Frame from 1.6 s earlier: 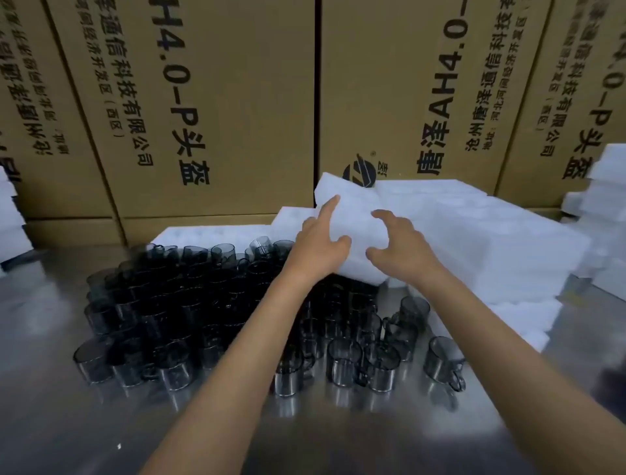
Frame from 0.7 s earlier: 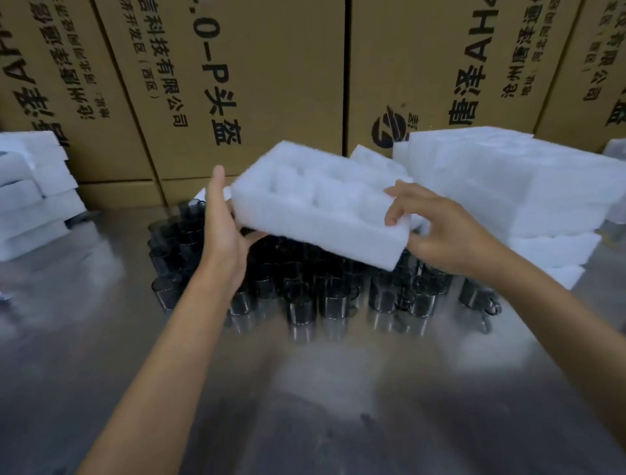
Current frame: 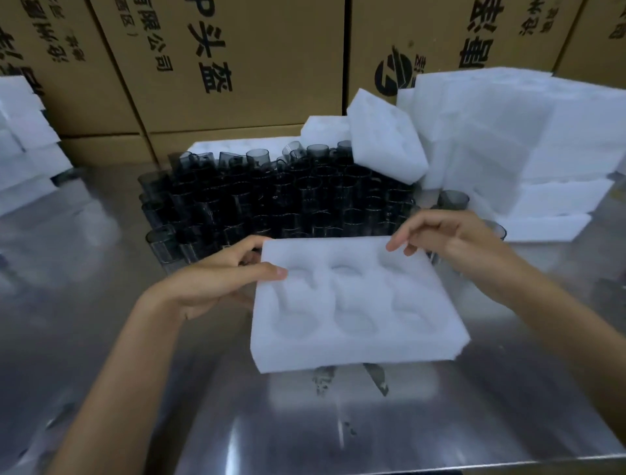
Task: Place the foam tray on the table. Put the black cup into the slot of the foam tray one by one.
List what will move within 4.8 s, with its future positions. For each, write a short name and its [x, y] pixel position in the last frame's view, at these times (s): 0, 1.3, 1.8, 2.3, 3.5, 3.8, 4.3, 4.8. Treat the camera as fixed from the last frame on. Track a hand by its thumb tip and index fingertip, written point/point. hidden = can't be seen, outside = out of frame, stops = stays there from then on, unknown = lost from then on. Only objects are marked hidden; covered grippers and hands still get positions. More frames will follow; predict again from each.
white foam tray: [354, 302] [348, 322] [348, 322] [337, 315] [352, 292] stops
smoky black glass cup: [333, 243] [333, 243] [333, 243] [332, 229] [320, 213] [311, 216] [302, 247] [301, 248]
left hand: [290, 279]/[289, 255] [316, 241]/[320, 240] [286, 231]/[291, 227] [298, 260]/[312, 255] [313, 238]/[314, 187] [312, 245]/[314, 197] [299, 273]/[310, 224] [295, 253]/[307, 223]
right hand: [411, 239]/[397, 248] [351, 240]/[342, 228] [346, 238]/[337, 239] [346, 231]/[354, 236] [332, 238]/[332, 235] [325, 239]/[328, 211] [314, 250]/[314, 249] [316, 251]/[302, 221]

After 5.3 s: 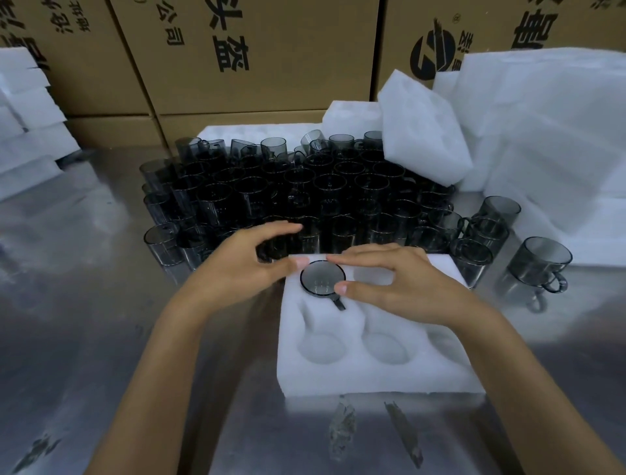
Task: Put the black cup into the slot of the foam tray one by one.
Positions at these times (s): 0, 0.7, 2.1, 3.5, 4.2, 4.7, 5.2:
white foam tray: [378, 327] [378, 327] [378, 327] [382, 323] [341, 295] stops
smoky black glass cup: [323, 279] [290, 254] stops
smoky black glass cup: [273, 247] [276, 232] [380, 266] [339, 254] stops
smoky black glass cup: hidden hidden hidden [465, 240] [425, 207] [342, 215] [401, 234]
left hand: [308, 261]/[307, 226] [274, 229]/[272, 224] [388, 289]/[374, 227] [301, 268]/[338, 245] [279, 243]/[298, 226] [339, 245]/[328, 187] [388, 252]/[391, 197]
right hand: [337, 288]/[323, 258] [346, 264]/[336, 247] [402, 261]/[375, 240] [454, 249]/[432, 239] [436, 222]/[427, 211] [355, 245]/[359, 193] [391, 250]/[395, 213]

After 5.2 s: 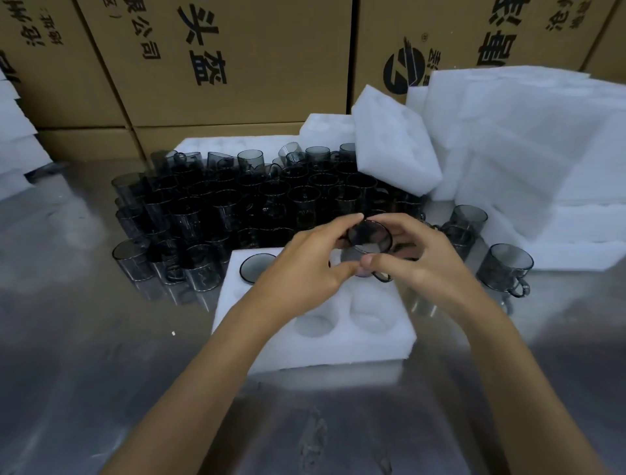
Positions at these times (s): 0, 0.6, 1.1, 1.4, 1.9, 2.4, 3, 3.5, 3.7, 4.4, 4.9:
smoky black glass cup: [368, 245] [363, 260] [363, 263] [361, 265] stops
smoky black glass cup: hidden hidden hidden hidden [428, 273] [385, 224] [309, 248] [250, 301] [249, 305] [255, 317] [253, 318]
left hand: [358, 262]/[360, 208] [353, 260]/[352, 225] [356, 264]/[354, 237] [356, 269]/[357, 243] [292, 237]/[319, 209] [327, 248]/[336, 206] [293, 227]/[297, 213] [230, 287]/[250, 274] [233, 291]/[251, 274] [234, 317]/[245, 251] [218, 228]/[215, 226]
right hand: [360, 260]/[363, 224] [370, 253]/[361, 228] [372, 261]/[361, 240] [365, 271]/[357, 248] [404, 265]/[422, 256] [358, 237]/[379, 189] [290, 276]/[318, 223] [233, 335]/[250, 275] [232, 342]/[256, 290] [254, 327]/[258, 290] [254, 326]/[254, 289]

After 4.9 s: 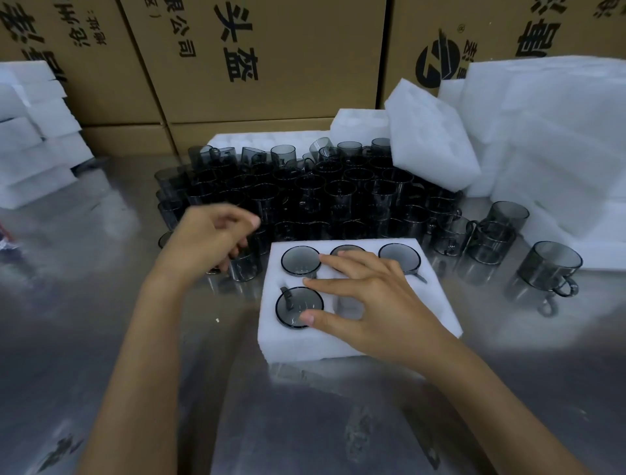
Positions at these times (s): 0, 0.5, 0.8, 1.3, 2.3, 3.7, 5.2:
smoky black glass cup: [299, 308] [314, 306] stops
smoky black glass cup: hidden [224, 218] [226, 209] [368, 223] [357, 292] [364, 307] [364, 307]
smoky black glass cup: [549, 265] [549, 265] [549, 265] [549, 265] [549, 265] [549, 265] [357, 225]
left hand: [261, 220]/[258, 219] [234, 222]/[230, 208] [232, 208]/[230, 199] [359, 248]/[359, 241] [340, 253]/[345, 258] [336, 269]/[351, 239] [366, 259]/[362, 190]
right hand: [304, 314]/[298, 280] [309, 305]/[298, 280] [312, 298]/[302, 282] [375, 250]/[395, 187] [364, 316]/[348, 270] [457, 234]/[453, 222] [376, 249]/[365, 243]

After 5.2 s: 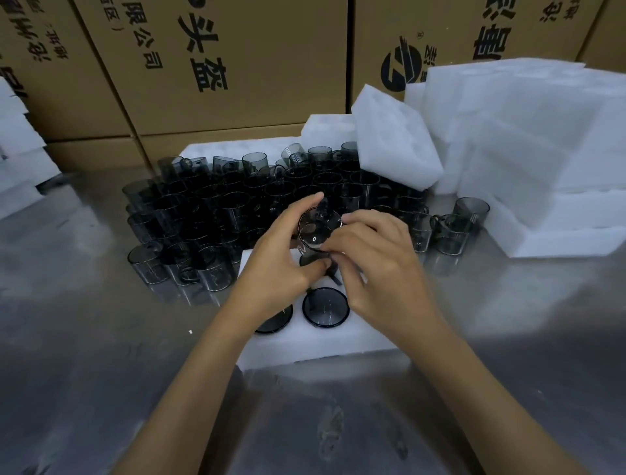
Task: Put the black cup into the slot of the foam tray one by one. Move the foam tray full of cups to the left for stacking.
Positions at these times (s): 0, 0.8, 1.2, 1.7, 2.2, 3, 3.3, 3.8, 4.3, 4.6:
white foam tray: [325, 306] [325, 306] [325, 306] [325, 306] [325, 306] [324, 299] [325, 282] [366, 211] [276, 135] [158, 80]
smoky black glass cup: [319, 228] [386, 286] [385, 294] [386, 297] [380, 299] [131, 169] stops
left hand: [332, 261]/[324, 194] [363, 290]/[378, 261] [374, 287]/[377, 272] [367, 288]/[388, 256] [366, 290]/[384, 250] [288, 259]/[256, 243] [259, 212]/[238, 228] [265, 184]/[237, 155] [295, 152]/[215, 146] [168, 81]/[111, 107]
right hand: [341, 251]/[329, 246] [383, 312]/[373, 271] [388, 292]/[375, 262] [381, 279]/[386, 281] [375, 285]/[376, 270] [369, 268]/[403, 297] [382, 263]/[386, 269] [440, 215]/[421, 206] [336, 160]/[354, 177] [301, 95]/[292, 111]

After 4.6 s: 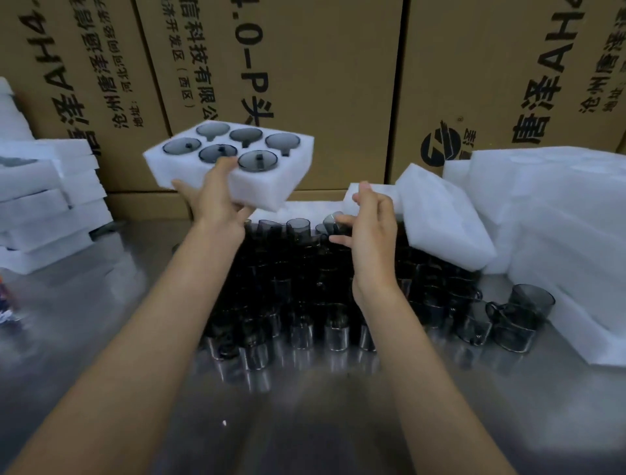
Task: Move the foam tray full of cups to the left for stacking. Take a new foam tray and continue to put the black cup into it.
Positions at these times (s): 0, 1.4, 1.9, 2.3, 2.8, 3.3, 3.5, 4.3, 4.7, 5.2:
white foam tray: [231, 162] [172, 224] [159, 232] stops
white foam tray: [443, 217] [443, 217] [443, 217] [454, 205] [414, 252] [446, 427] [427, 423] stops
smoky black glass cup: hidden hidden hidden hidden hidden hidden hidden [397, 296] [398, 319] [365, 350]
left hand: [239, 162]/[181, 180] [173, 224]/[170, 225] [211, 190]/[218, 198] [343, 201]/[352, 201] [341, 193]/[356, 210] [378, 387]/[354, 331] [353, 380]/[323, 315] [351, 317]/[352, 273] [370, 336]/[377, 282] [337, 317]/[352, 307]
right hand: [366, 183]/[354, 196] [407, 185]/[388, 192] [395, 210]/[390, 209] [430, 219]/[441, 213] [482, 311]/[454, 277] [430, 355]/[425, 329] [412, 337]/[412, 317] [390, 318]/[408, 306] [394, 345]/[407, 289] [362, 380]/[368, 317]

